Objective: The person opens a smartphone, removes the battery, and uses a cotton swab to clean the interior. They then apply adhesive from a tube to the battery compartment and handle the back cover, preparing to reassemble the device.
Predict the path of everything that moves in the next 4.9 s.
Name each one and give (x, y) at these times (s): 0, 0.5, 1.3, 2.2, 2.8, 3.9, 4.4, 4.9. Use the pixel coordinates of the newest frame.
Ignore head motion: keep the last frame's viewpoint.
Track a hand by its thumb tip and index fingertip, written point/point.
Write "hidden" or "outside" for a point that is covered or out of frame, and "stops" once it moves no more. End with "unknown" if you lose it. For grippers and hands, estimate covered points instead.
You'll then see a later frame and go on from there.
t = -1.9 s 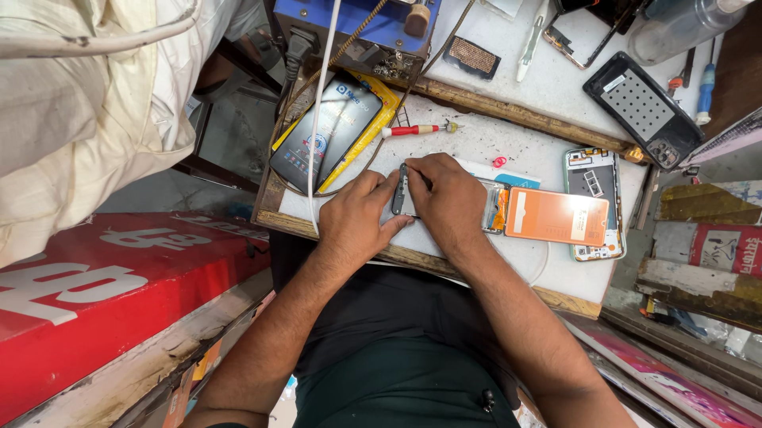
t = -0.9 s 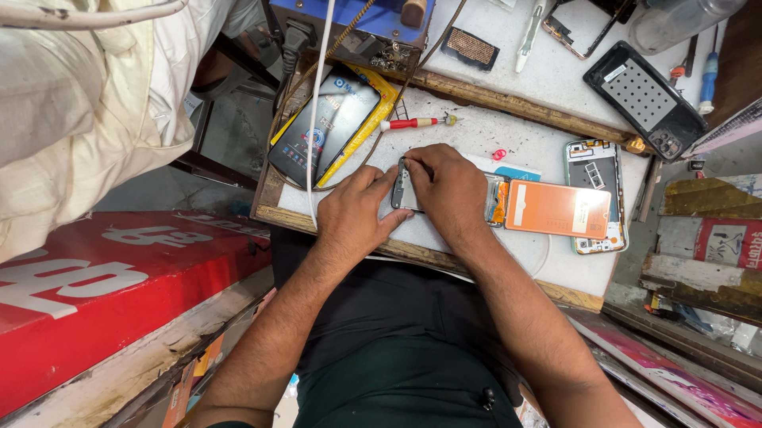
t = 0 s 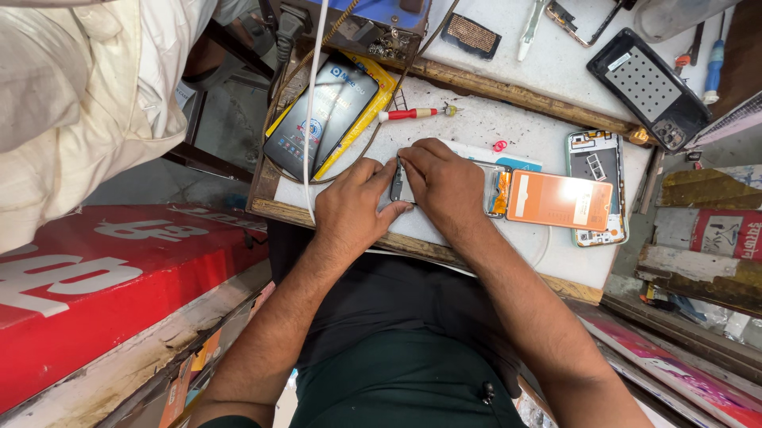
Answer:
small metal scraper blade: hidden hidden hidden hidden (414, 280) (378, 200) (377, 200) hidden
left hand: (410, 214)/(394, 162) (406, 207)/(391, 164) (368, 130)/(364, 126) (365, 192)/(368, 182) (409, 279)/(410, 272) (373, 199)/(374, 197) (371, 199)/(374, 195) (412, 214)/(413, 209)
right hand: (405, 163)/(403, 152) (411, 154)/(411, 149) (413, 152)/(411, 143) (457, 213)/(457, 190) (419, 281)/(421, 270) (465, 223)/(477, 160) stops

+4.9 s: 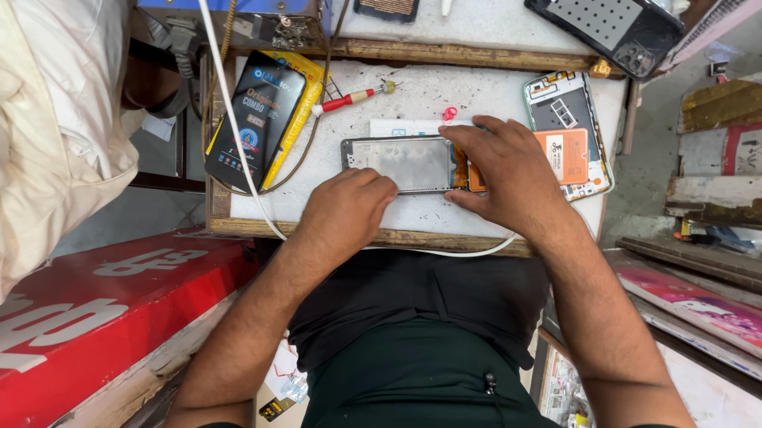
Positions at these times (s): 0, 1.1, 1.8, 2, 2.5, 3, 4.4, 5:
small metal scraper blade: hidden (448, 190) (448, 188) (448, 188) (448, 187) hidden hidden (349, 181)
left hand: (390, 200)/(390, 194) (438, 189)/(441, 187) (407, 188)/(415, 190) (352, 192)/(366, 191) (426, 189)/(440, 186) (370, 192)/(374, 192) (344, 202)/(356, 195) (346, 183)/(346, 174)

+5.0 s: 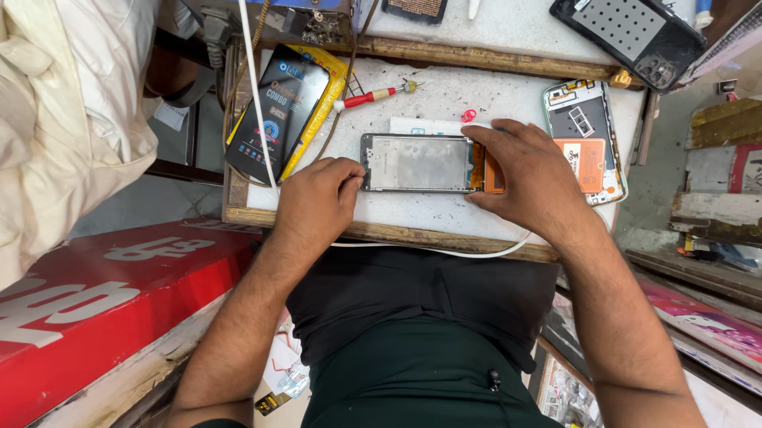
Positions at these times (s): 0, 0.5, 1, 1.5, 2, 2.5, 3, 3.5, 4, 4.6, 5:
white toothbrush: (473, 8) (473, 8) (473, 8) (473, 8) outside (423, 228) (326, 181) (341, 197) (344, 219) (345, 208) (343, 217)
left hand: (359, 180)/(359, 171) (357, 177)/(358, 170) (309, 42)/(288, 26) (425, 74)/(419, 50) (427, 18)/outside (400, 265)/(389, 222) (319, 209)/(317, 174) (334, 227)/(336, 199) (341, 243)/(340, 213) (342, 235)/(340, 204) (340, 244)/(339, 214)
right hand: (470, 200)/(469, 130) (469, 203)/(468, 130) (470, 200)/(467, 132) (412, 238)/(403, 225) (406, 235)/(396, 218) (415, 205)/(396, 207) (388, 205)/(383, 177) (391, 199)/(386, 171) stops

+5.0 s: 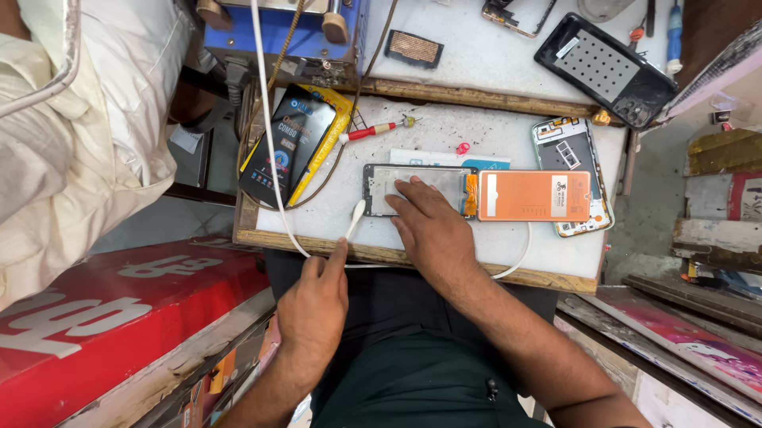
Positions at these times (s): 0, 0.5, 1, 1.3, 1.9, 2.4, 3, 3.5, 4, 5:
white toothbrush: (345, 240) (336, 262) (351, 247) (377, 249) (378, 236) (435, 243) (384, 177) (348, 173) (315, 171) (318, 175)
left hand: (343, 265)/(342, 237) (328, 289)/(330, 259) (350, 272)/(347, 241) (371, 277)/(377, 243) (382, 261)/(382, 228) (430, 267)/(436, 234) (365, 189)/(372, 173) (345, 175)/(354, 165) (305, 185)/(303, 178) (313, 204)/(307, 189)
right hand: (393, 222)/(390, 197) (393, 223)/(390, 197) (403, 221)/(390, 188) (437, 221)/(410, 164) (464, 162)/(438, 128) (504, 170)/(493, 120) (456, 223)/(460, 157) (456, 225)/(458, 160) (452, 227)/(455, 164) (446, 228)/(452, 164)

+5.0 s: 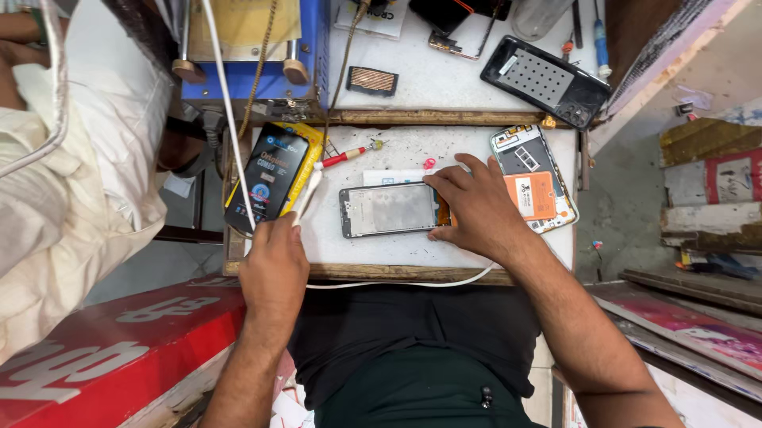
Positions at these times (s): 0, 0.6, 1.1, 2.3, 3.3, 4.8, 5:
white toothbrush: (301, 203) (315, 218) (377, 246) (524, 233) (405, 222) (320, 214) (329, 209)
phone display panel with orange back: (524, 197) (524, 197) (500, 201) (500, 196) (422, 196) (392, 210) (393, 209)
left hand: (301, 231)/(294, 218) (317, 231)/(308, 214) (379, 259)/(376, 239) (509, 234)/(507, 215) (420, 218)/(408, 207) (335, 232)/(322, 206) (346, 231)/(326, 201)
right hand: (431, 241)/(429, 179) (438, 242)/(431, 174) (522, 236)/(505, 175) (528, 239)/(498, 159) (440, 231)/(437, 154) outside (454, 344)/(449, 329)

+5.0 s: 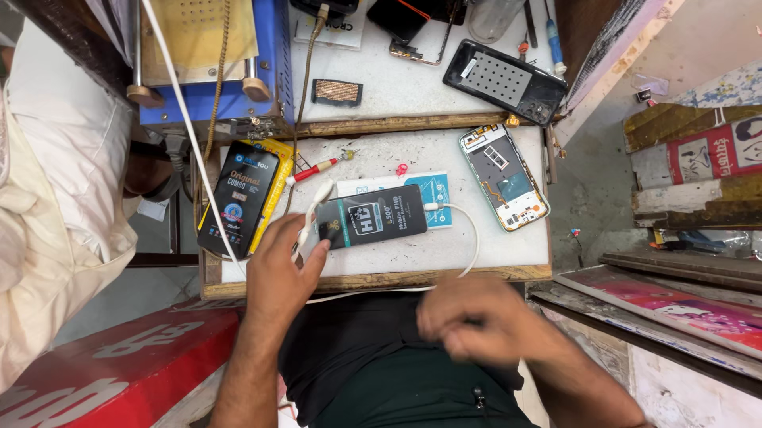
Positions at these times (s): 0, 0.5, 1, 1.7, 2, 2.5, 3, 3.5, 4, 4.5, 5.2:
white toothbrush: (307, 222) (325, 207) (321, 204) (348, 194) (381, 200) (375, 191) (375, 179) (372, 155) stops
phone display panel with orange back: (371, 216) (372, 217) (373, 221) (461, 216) (473, 238) (475, 244) (472, 240) (400, 214) (375, 219) (373, 220) (379, 220)
left hand: (327, 243)/(304, 214) (345, 254)/(321, 198) (341, 239)/(318, 202) (349, 209)/(347, 187) (376, 219)/(374, 204) (367, 203)/(371, 190) (358, 193)/(373, 175) (336, 220)/(335, 182) (350, 261)/(345, 209) (339, 263)/(338, 210) (376, 256)/(376, 210)
right hand: (441, 346)/(436, 332) (418, 240)/(418, 177) (413, 245)/(409, 184) (426, 246)/(435, 176) (430, 260)/(446, 199) (430, 262)/(451, 203) (430, 258)/(455, 192) (411, 252)/(408, 174) (402, 254)/(394, 185) (431, 239)/(427, 213) (430, 241)/(426, 219)

